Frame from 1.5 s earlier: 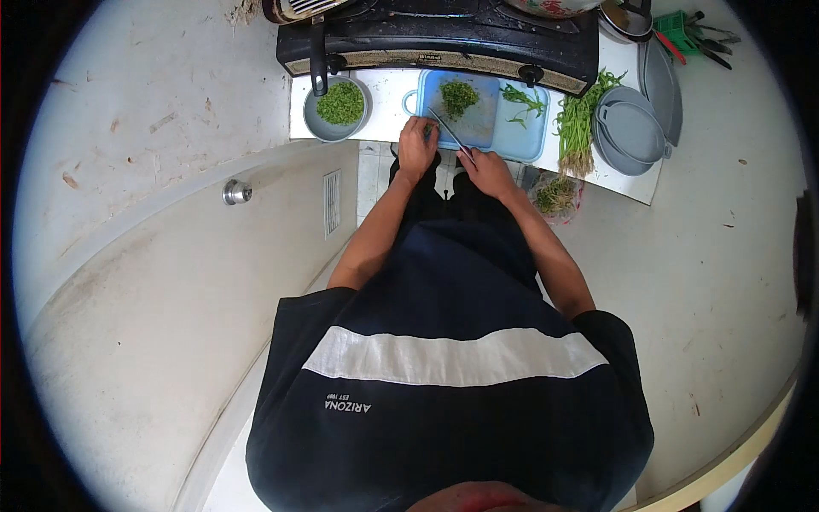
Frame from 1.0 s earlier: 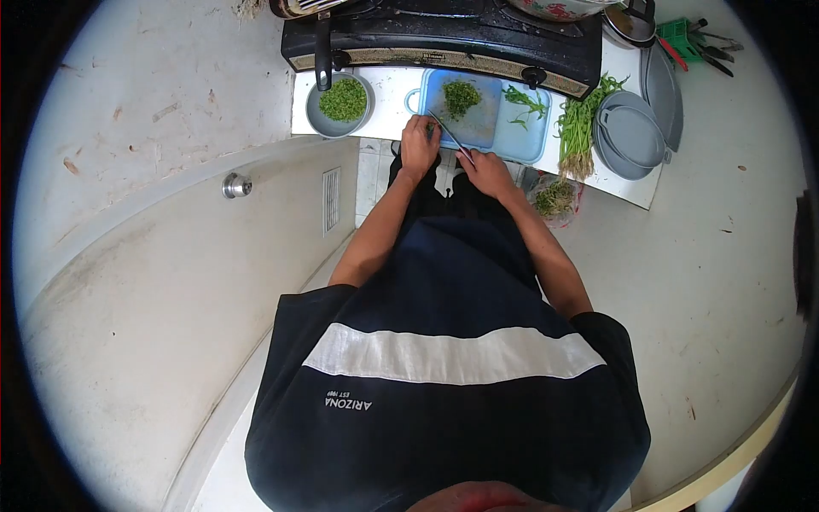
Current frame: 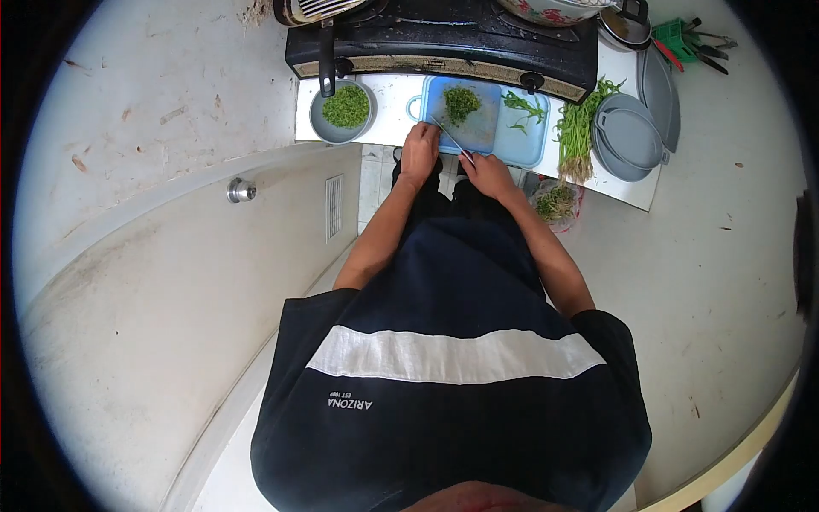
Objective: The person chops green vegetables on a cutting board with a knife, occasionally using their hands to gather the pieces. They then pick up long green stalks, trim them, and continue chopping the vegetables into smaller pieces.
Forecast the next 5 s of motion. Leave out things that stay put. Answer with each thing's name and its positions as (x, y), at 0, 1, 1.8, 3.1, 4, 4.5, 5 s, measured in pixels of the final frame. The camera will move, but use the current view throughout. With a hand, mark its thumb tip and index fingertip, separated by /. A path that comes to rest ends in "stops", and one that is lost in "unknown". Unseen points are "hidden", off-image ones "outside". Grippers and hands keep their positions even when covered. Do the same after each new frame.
kitchen knife with red handle: (456, 141) (455, 141) (453, 141) (448, 139) (445, 137) (439, 137) (451, 134)

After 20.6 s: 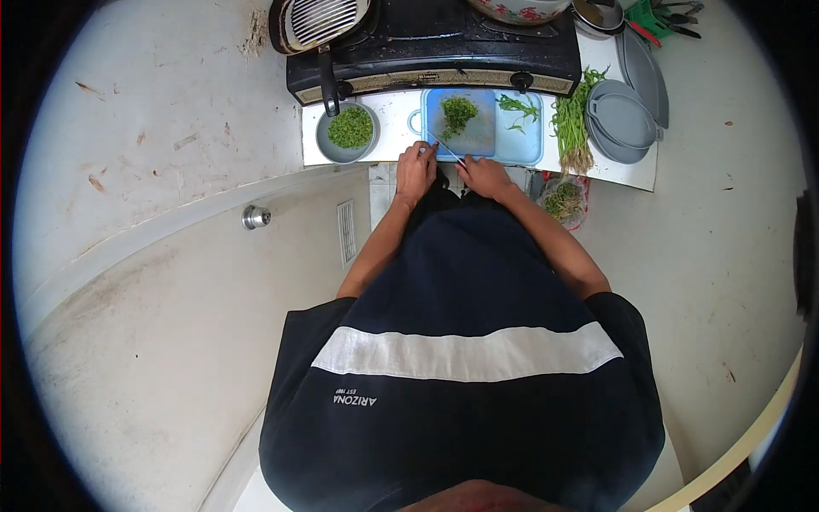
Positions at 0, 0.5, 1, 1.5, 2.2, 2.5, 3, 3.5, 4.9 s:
left hand: (433, 158)/(437, 145) (432, 162)/(437, 144) (432, 161)/(438, 144) (431, 157)/(437, 143) (429, 165)/(436, 146) (429, 169)/(437, 145) (427, 172)/(436, 146) (430, 178)/(437, 147) (444, 151)/(446, 126)
right hand: (457, 167)/(469, 166) (455, 165)/(467, 163) (456, 164)/(468, 163) (454, 167)/(465, 164) (454, 167)/(466, 165) (457, 168)/(470, 167) (456, 168)/(468, 168) (458, 165)/(468, 167) (471, 156)/(481, 152)

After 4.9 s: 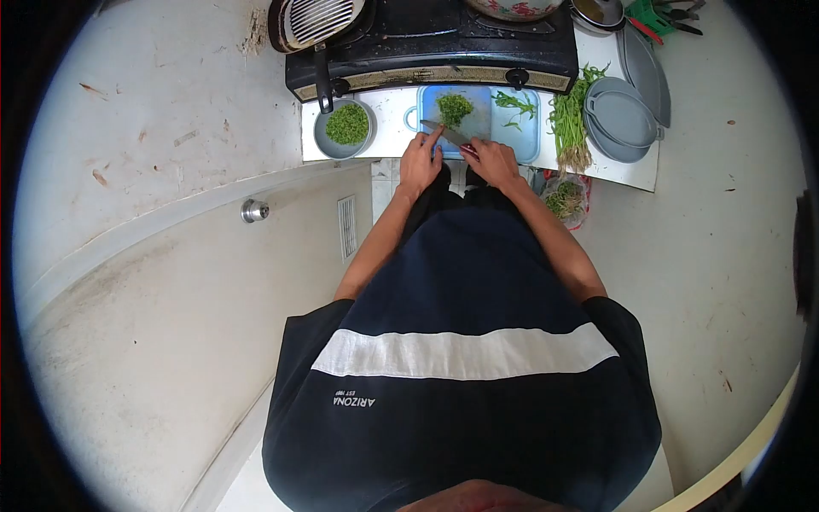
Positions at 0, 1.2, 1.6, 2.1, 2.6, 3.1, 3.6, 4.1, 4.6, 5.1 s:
kitchen knife with red handle: (454, 138) (507, 150) (523, 176) (522, 182) (520, 183) (519, 181) (516, 178) (516, 180) (522, 154) (520, 171)
left hand: (438, 148)/(439, 122) (475, 127)/(486, 114) (515, 119)/(531, 102) (523, 122)/(527, 102) (520, 126)/(529, 104) (527, 127)/(534, 107) (519, 120)/(526, 102) (521, 121)/(528, 102) (524, 121)/(533, 105) (502, 128)/(510, 120)
right hand: (464, 153)/(475, 149) (507, 171)/(518, 178) (513, 193)/(519, 204) (510, 197)/(513, 213) (508, 197)/(512, 213) (508, 195)/(511, 210) (506, 193)/(509, 210) (506, 194)/(509, 210) (513, 170)/(517, 182) (510, 184)/(513, 199)

